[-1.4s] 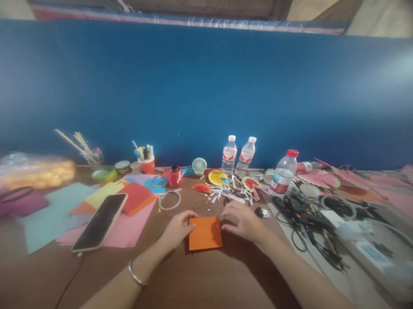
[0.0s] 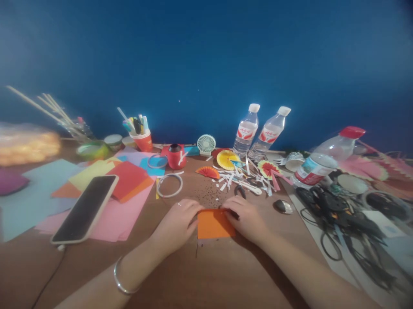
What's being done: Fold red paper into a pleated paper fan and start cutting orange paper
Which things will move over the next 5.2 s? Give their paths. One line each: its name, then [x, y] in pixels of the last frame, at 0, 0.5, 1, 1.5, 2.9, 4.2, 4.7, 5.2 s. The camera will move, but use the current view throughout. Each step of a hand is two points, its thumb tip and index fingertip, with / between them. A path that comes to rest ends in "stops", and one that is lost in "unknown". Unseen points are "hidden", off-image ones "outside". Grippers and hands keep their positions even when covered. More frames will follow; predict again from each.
orange paper sheet: [215, 224] [215, 225] [215, 225] [216, 224] [213, 216] [216, 216] stops
left hand: [196, 218]/[206, 211] [197, 220]/[203, 219] [197, 223]/[212, 216] [196, 221]/[208, 215] [205, 225]/[207, 226] [214, 256]/[216, 236] [213, 259]/[215, 237] [213, 260]/[216, 238]
right hand: [230, 211]/[222, 213] [227, 216]/[222, 219] [227, 215]/[223, 219] [228, 215]/[228, 217] [219, 228]/[222, 231] stops

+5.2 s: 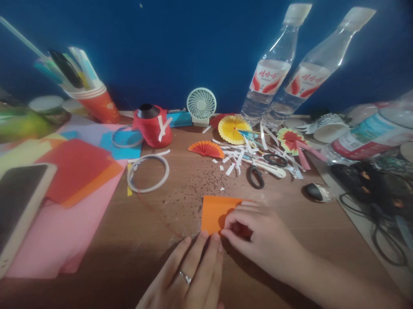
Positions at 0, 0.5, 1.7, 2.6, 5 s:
orange paper sheet: [221, 215] [221, 216] [219, 218] [213, 217] [212, 217]
left hand: [220, 288]/[222, 251] [220, 287]/[221, 250] [218, 278]/[218, 245] [209, 270]/[213, 245] [193, 270]/[207, 248]
right hand: [226, 229]/[233, 236] [228, 229]/[235, 238] [233, 236]/[236, 235] [231, 258]/[221, 244] [248, 235]/[251, 246]

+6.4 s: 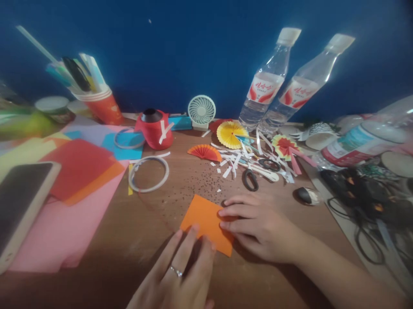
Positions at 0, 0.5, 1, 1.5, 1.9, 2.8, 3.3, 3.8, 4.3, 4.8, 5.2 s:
orange paper sheet: [209, 224] [208, 221] [208, 221] [210, 222] [206, 221] [204, 222] [202, 217] [201, 218] [204, 217] [205, 214] [204, 212]
left hand: [215, 288]/[214, 248] [212, 295]/[220, 250] [215, 295]/[218, 248] [210, 286]/[204, 237] [205, 280]/[192, 235] [200, 278]/[195, 244] [203, 281]/[199, 247] [202, 283]/[195, 250] [189, 248]/[200, 244] [187, 241]/[193, 239] [177, 234]/[191, 230]
right hand: [235, 230]/[222, 229] [234, 228]/[227, 233] [232, 240]/[228, 233] [228, 257]/[227, 230] [230, 251]/[219, 242] [230, 258]/[228, 246] [228, 252]/[219, 244] [226, 250]/[222, 244] [227, 240]/[228, 237] [222, 230]/[219, 232] [219, 224]/[221, 226]

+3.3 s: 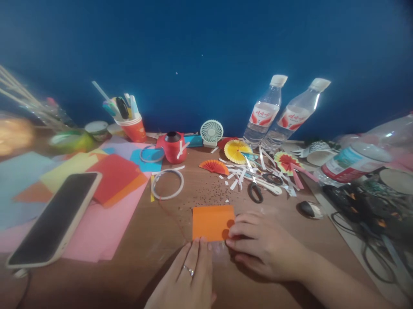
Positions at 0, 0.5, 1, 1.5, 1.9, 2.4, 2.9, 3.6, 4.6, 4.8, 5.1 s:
orange paper sheet: [214, 223] [213, 224] [215, 223] [216, 221] [215, 219] [215, 218] [223, 226] [234, 259] stops
left hand: [215, 282]/[211, 251] [214, 284]/[207, 253] [202, 251]/[212, 248] [200, 244]/[205, 243] [192, 237]/[203, 236] [202, 234]/[212, 232] [209, 267]/[221, 241] [222, 264]/[226, 235] [226, 270]/[225, 235] [226, 269]/[227, 233] [223, 269]/[228, 237]
right hand: [237, 255]/[229, 248] [235, 253]/[232, 248] [236, 244]/[237, 242] [231, 235]/[229, 237] [229, 229]/[230, 232] [229, 227]/[229, 229] [236, 226]/[230, 225] [231, 250]/[232, 240] stops

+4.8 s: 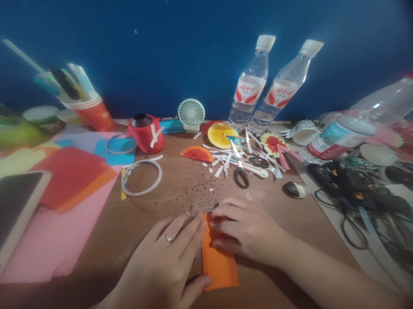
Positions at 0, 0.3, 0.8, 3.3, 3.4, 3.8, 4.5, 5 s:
orange paper sheet: [217, 254] [218, 255] [218, 254] [210, 253] [210, 253] [213, 251] [212, 247] [213, 246]
left hand: [208, 267]/[209, 227] [206, 266]/[211, 231] [204, 268]/[211, 236] [193, 290]/[203, 268] [197, 286]/[202, 265] [203, 299]/[199, 250] [201, 284]/[202, 252] [204, 284]/[205, 251]
right hand: [214, 244]/[217, 234] [215, 244]/[218, 233] [215, 243]/[212, 226] [219, 245]/[191, 235] [219, 245]/[190, 235] [225, 228]/[209, 235] [220, 227]/[217, 225] [225, 218]/[216, 223]

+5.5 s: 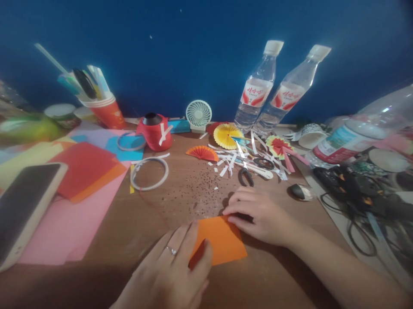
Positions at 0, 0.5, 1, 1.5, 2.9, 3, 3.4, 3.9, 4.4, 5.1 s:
orange paper sheet: [217, 240] [218, 240] [215, 242] [215, 245] [215, 244] [214, 244] [211, 244] [208, 244] [208, 243] [200, 241]
left hand: [199, 269]/[208, 246] [202, 257]/[211, 230] [198, 221]/[205, 223] [193, 223]/[202, 225] [184, 254]/[200, 230] [180, 254]/[195, 231] [177, 253]/[195, 230] [174, 254]/[188, 233] [184, 248]/[188, 236] [211, 296]/[241, 291]
right hand: [231, 217]/[225, 218] [235, 215]/[230, 218] [228, 219]/[227, 223] [230, 220]/[220, 223] [233, 227]/[230, 228] [238, 223]/[241, 229] [226, 236]/[216, 222] [235, 229]/[236, 233] [220, 240]/[219, 226] [208, 285]/[200, 266]

